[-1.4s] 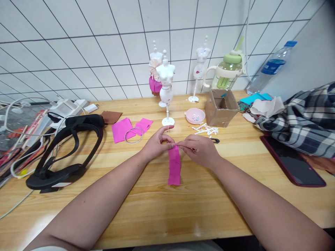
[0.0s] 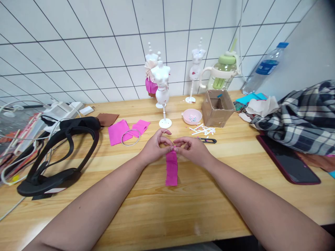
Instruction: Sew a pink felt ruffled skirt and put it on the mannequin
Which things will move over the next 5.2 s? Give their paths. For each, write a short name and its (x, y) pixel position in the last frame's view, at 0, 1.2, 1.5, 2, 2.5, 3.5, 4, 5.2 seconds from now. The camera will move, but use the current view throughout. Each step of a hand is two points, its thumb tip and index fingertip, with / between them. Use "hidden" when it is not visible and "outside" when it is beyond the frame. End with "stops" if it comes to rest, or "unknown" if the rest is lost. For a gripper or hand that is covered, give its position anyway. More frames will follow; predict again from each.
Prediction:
long pink felt strip: (172, 168) (170, 167) (169, 167) (169, 169) (171, 168) (167, 170) (167, 170) (189, 120)
left hand: (175, 148)/(170, 136) (173, 146)/(173, 136) (173, 146)/(173, 135) (171, 147)/(175, 138) (169, 147)/(173, 141) (169, 149)/(172, 143) (167, 151)/(168, 140) (160, 147)/(153, 130)
right hand: (173, 150)/(173, 144) (178, 144)/(175, 143) (176, 146)/(176, 146) (178, 149)/(175, 147) (178, 148)/(174, 148) (179, 151)/(174, 151) (179, 147)/(177, 147) (203, 125)/(200, 125)

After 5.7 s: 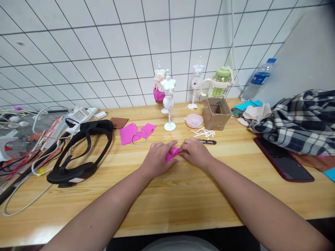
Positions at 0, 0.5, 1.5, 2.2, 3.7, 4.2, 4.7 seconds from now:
long pink felt strip: (172, 154) (168, 145) (176, 145) (174, 146) (174, 145) (174, 144) (171, 142)
left hand: (177, 162)/(177, 143) (160, 142)/(148, 124) (171, 157)/(176, 145) (175, 159)/(177, 144) (171, 156)/(173, 143) (170, 153)/(171, 139) (169, 152)/(166, 132)

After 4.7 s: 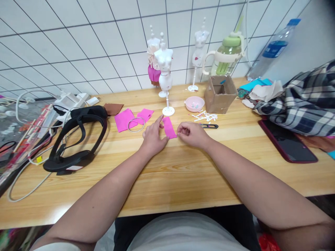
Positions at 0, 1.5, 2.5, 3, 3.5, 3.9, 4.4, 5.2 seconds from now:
long pink felt strip: (169, 128) (191, 141) (176, 155) (170, 152) (170, 152) stops
black thread snips: (208, 126) (208, 126) (208, 126) (204, 126) (183, 122) (182, 135) stops
left hand: (167, 138)/(163, 117) (159, 127)/(156, 114) (173, 138)/(169, 123) (168, 136)/(163, 120) (169, 137)/(165, 121) (169, 139)/(168, 123) (168, 141)/(170, 125) (168, 141)/(171, 126)
right hand: (179, 134)/(177, 134) (191, 131)/(189, 135) (174, 138)/(174, 139) (206, 129)/(207, 127) (184, 120)/(181, 128) (177, 124)/(176, 135) stops

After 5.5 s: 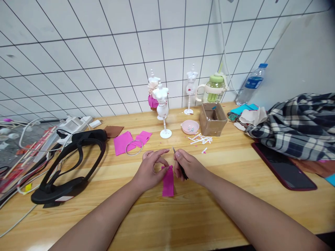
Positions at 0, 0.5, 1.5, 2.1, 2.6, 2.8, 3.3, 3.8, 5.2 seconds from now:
black thread snips: (180, 165) (183, 154) hidden (195, 159) stops
left hand: (166, 166)/(169, 151) (167, 165)/(168, 150) (167, 164)/(165, 147) (167, 162)/(162, 146) (168, 162)/(163, 146) (168, 162)/(162, 145) (167, 163)/(161, 146) (169, 165)/(163, 148) (167, 164)/(170, 153)
right hand: (174, 152)/(175, 161) (180, 150)/(182, 156) (190, 150)/(189, 153) (171, 161)/(168, 162) (171, 162)/(167, 162) (171, 163)/(167, 163) (173, 165)/(165, 165) (173, 161)/(169, 156) (175, 164)/(172, 162)

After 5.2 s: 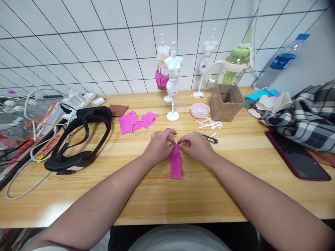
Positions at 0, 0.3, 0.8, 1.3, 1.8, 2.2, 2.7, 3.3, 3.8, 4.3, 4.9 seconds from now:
long pink felt strip: (176, 162) (175, 163) (167, 165) (166, 164) (167, 167) (164, 165) (184, 122) (178, 139) stops
left hand: (173, 145)/(176, 135) (172, 147)/(174, 143) (170, 149)/(173, 146) (168, 149)/(172, 143) (171, 148)/(171, 139) (172, 149)/(170, 138) (161, 130)/(156, 122) (179, 155)/(182, 132) (176, 149)/(180, 134) (174, 148)/(177, 133) (174, 148)/(176, 131)
right hand: (180, 146)/(178, 144) (182, 146)/(178, 147) (181, 150)/(179, 151) (180, 151)/(179, 153) (181, 153)/(180, 156) (177, 150)/(176, 151) (198, 125)/(197, 125) (181, 147)/(182, 147) (184, 149)/(186, 148) (185, 148)/(183, 142) (186, 147)/(183, 141)

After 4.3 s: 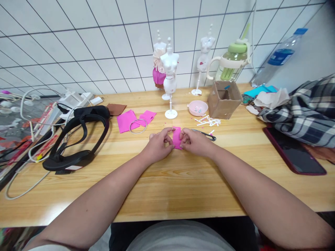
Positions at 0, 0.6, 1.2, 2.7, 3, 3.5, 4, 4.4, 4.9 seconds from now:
long pink felt strip: (177, 138) (177, 137) (177, 137) (196, 182) (176, 166) (178, 164) (176, 160) stops
black thread snips: (207, 135) (207, 135) (207, 135) (207, 135) (207, 135) (207, 135) (201, 133) (189, 123) (181, 132)
left hand: (172, 146)/(175, 131) (172, 146)/(174, 129) (173, 145)/(173, 126) (157, 128)/(155, 117) (179, 150)/(176, 128) (175, 148)/(178, 131) (173, 146)/(174, 129) (172, 144)/(172, 128) (171, 144)/(171, 127)
right hand: (183, 145)/(181, 140) (184, 144)/(181, 139) (184, 142)/(180, 139) (194, 161)/(193, 159) (181, 151)/(178, 152) (179, 146)/(178, 150) (202, 136)/(205, 136) (185, 127)/(190, 132) (177, 135)/(178, 140)

